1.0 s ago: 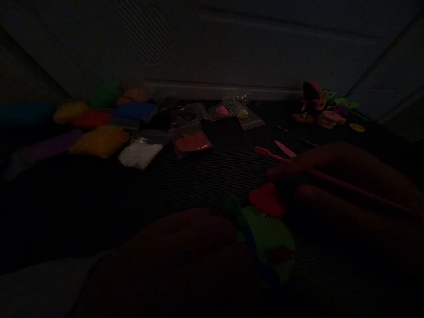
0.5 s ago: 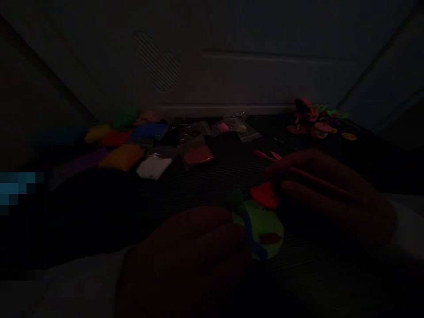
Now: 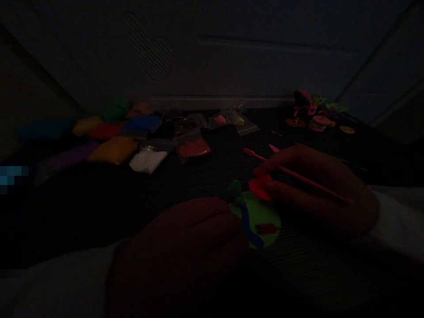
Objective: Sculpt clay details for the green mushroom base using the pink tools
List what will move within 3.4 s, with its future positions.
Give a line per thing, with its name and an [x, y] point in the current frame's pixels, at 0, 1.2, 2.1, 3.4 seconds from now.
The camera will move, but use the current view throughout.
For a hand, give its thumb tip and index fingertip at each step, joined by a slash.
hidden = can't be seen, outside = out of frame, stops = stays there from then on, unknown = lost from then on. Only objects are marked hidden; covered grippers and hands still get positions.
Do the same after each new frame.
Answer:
long pink sculpting tool: [298, 176] [319, 166] [313, 160] [290, 165]
left hand: [249, 259]/[249, 256] [245, 259]/[246, 260] [217, 191]/[220, 179] [219, 177]/[223, 166]
right hand: [272, 188]/[263, 171] [293, 176]/[282, 156] [303, 184]/[275, 154] [305, 155]/[301, 152]

